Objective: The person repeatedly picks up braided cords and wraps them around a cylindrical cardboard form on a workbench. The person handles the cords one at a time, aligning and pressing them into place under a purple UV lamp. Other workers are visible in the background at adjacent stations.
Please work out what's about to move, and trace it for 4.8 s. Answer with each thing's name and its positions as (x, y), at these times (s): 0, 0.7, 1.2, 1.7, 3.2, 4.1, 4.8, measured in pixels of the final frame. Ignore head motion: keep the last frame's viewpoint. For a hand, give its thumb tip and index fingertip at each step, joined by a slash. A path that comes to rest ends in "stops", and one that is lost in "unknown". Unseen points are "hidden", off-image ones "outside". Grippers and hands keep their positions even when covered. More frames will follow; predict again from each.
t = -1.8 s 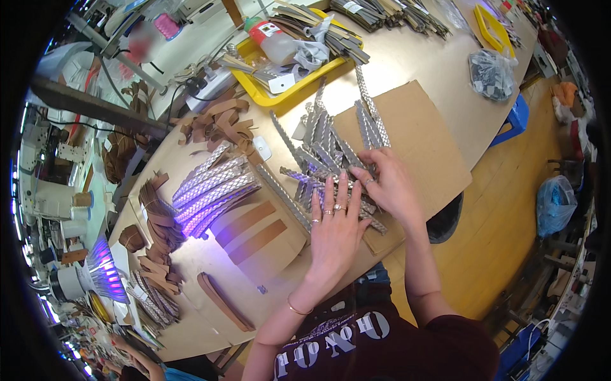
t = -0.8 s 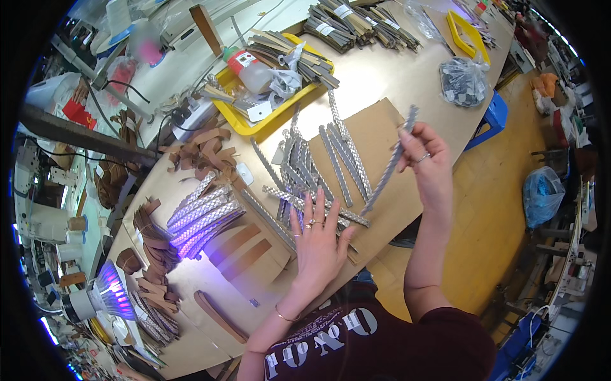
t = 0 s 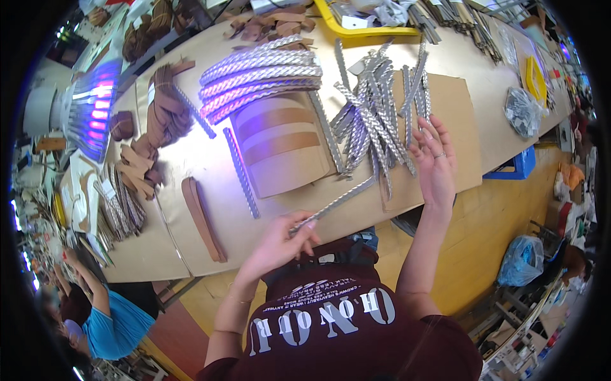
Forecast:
silver braided cord: (332, 205) (307, 209) (306, 212) (307, 212) (310, 214) (312, 206) (251, 157)
left hand: (313, 222)/(318, 215) (350, 234)/(337, 198) (352, 235)/(338, 200) (357, 233)/(345, 198) (356, 235)/(346, 201) (317, 234)/(306, 216) (255, 177)/(238, 159)
right hand: (425, 133)/(427, 119) (350, 195)/(354, 183) (353, 193)/(354, 183) (354, 192)/(354, 185) (358, 193)/(361, 187) (366, 198)/(350, 186) (258, 162)/(265, 159)

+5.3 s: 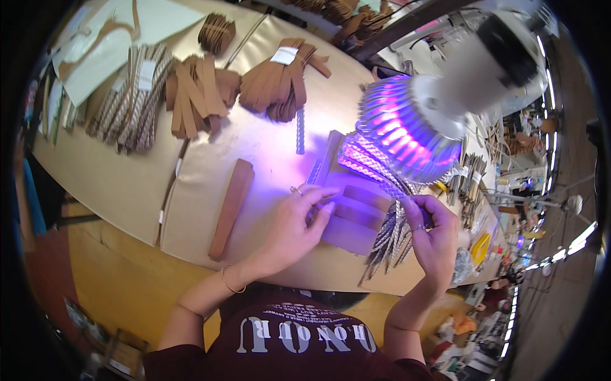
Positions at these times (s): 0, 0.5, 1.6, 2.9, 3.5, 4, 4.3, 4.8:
silver braided cord: (399, 195) (368, 197) (369, 200) (350, 197) (330, 193) (320, 192) (316, 191) (327, 186)
left hand: (330, 209)/(335, 193) (341, 224)/(349, 204) (343, 227)/(346, 200) (328, 214)/(330, 185) (321, 213)/(324, 181) (314, 213)/(318, 182) (318, 213)/(317, 183) (319, 210)/(321, 180)
right hand: (408, 202)/(410, 205) (369, 195)/(379, 202) (368, 197)/(377, 209) (377, 203)/(381, 208) (377, 203)/(365, 213) (371, 198)/(356, 210) (365, 197)/(351, 209) (372, 194)/(362, 196)

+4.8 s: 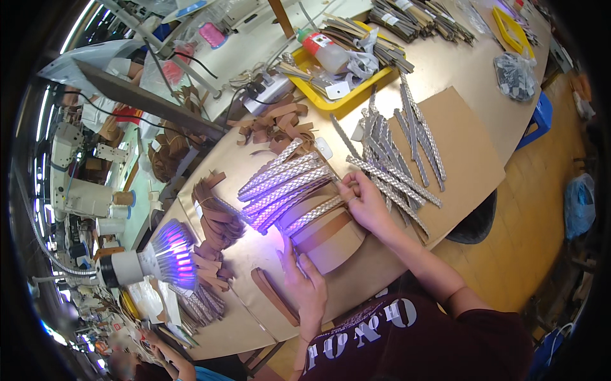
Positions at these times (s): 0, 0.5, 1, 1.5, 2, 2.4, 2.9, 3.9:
silver braided cord: (314, 214) (322, 217) (279, 171) (287, 190) stops
silver braided cord: (429, 148) (429, 148) (429, 148) (429, 148) (429, 148) (429, 148) (427, 149) (385, 195)
brown leather strip: (314, 216) (318, 224) (282, 174) hidden hidden hidden hidden hidden
left hand: (303, 254)/(286, 235) (306, 254)/(284, 235) (301, 263)/(276, 253) (264, 280)/(254, 275) (264, 269)/(257, 267) (299, 272)/(287, 264) (345, 271)/(341, 263) (366, 206)/(347, 174)
right hand: (338, 182)/(342, 185) (346, 185)/(341, 194) (316, 136)/(313, 129) (336, 131)/(347, 118) (327, 219)/(328, 206) (428, 150)/(436, 148) (435, 161)/(440, 156) (425, 209)/(418, 208)

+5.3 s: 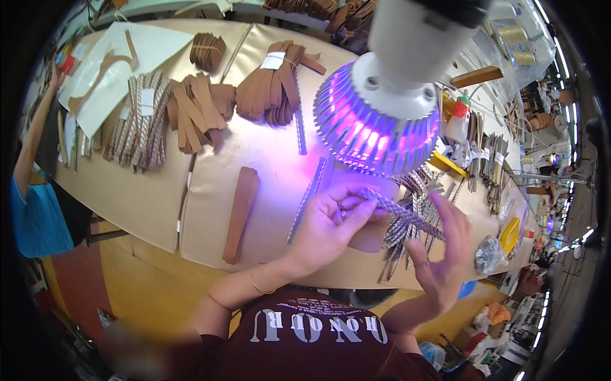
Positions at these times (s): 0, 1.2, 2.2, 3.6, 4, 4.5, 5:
silver braided cord: (403, 213) (382, 215) (387, 219) (354, 210) (361, 212) (364, 213) (359, 214)
left hand: (367, 204)/(375, 190) (357, 245)/(352, 217) (355, 246)/(349, 210) (340, 261)/(348, 217) (354, 265)/(361, 216) (360, 262)/(359, 216) (359, 260)/(361, 218)
right hand: (401, 235)/(427, 203) (375, 212)/(385, 223) (402, 221)/(416, 228) (373, 213)/(374, 226) (380, 214)/(382, 224) (394, 220)/(392, 227) (386, 218)/(379, 223)

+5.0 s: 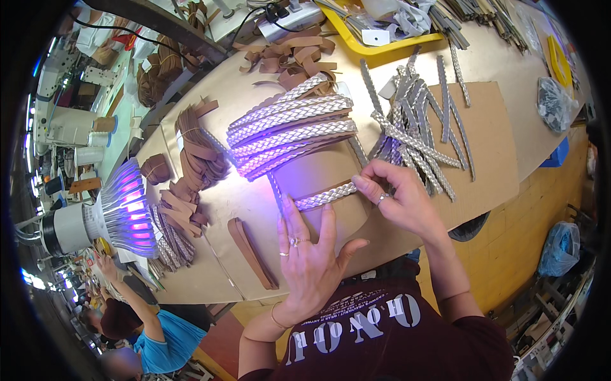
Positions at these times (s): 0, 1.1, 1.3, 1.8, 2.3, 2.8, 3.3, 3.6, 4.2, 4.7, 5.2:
silver braided cord: (327, 197) (293, 137) (309, 121) (286, 141) stops
brown leather strip: (327, 194) (290, 146) (306, 131) hidden hidden hidden hidden hidden hidden hidden hidden
brown leather strip: hidden hidden hidden hidden hidden (263, 241) (258, 239) (280, 285) (312, 247) (217, 278) (327, 252)
brown leather strip: hidden hidden hidden hidden hidden hidden (260, 240) (279, 289) (318, 260) (379, 242) hidden
thin stack of brown leather strips: (251, 254) (251, 254) (251, 254) (251, 254) (260, 255) (262, 244) (256, 242) (261, 234) (251, 241) stops
left hand: (363, 239)/(326, 202) (349, 216)/(278, 175) (343, 159)/(282, 103) (231, 216)/(226, 204) (252, 218)/(247, 209) (254, 208)/(244, 196) (245, 212)/(238, 207) (246, 210)/(243, 205) (310, 260)/(302, 241) (180, 279)/(174, 271) (300, 260)/(265, 233)
right hand: (356, 181)/(364, 185) (358, 121)/(359, 140) (356, 96)/(368, 109) (331, 216)/(341, 207) (283, 252)/(277, 227) (264, 219)/(261, 193) (260, 227)/(262, 221) (298, 297)/(302, 288) (319, 261)/(327, 250) (397, 238)/(404, 227) (352, 275)/(349, 248)

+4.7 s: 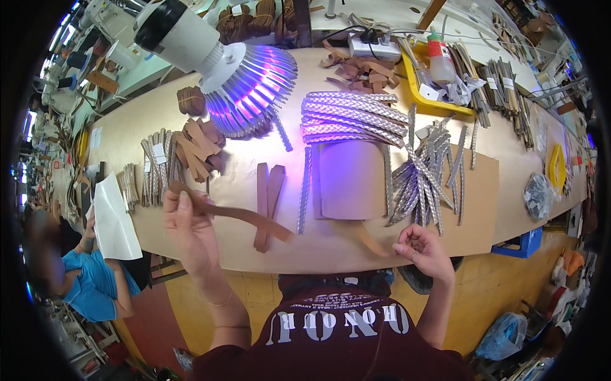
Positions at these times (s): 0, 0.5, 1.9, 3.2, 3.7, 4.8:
silver braided cord: (458, 156) (458, 156) (463, 145) (336, 144) (314, 156) (339, 174)
brown leather strip: (235, 213) (359, 220) (352, 180) stops
left hand: (189, 198)/(188, 187) (341, 216)/(321, 181) (320, 205)/(321, 193) (300, 153)/(299, 149) (349, 240)/(347, 220) (368, 225)/(355, 196)
right hand: (393, 247)/(399, 241) (373, 247)/(373, 226) (461, 186)/(459, 178) (377, 168)/(398, 125) (333, 158)/(328, 152) (353, 169)/(361, 149)

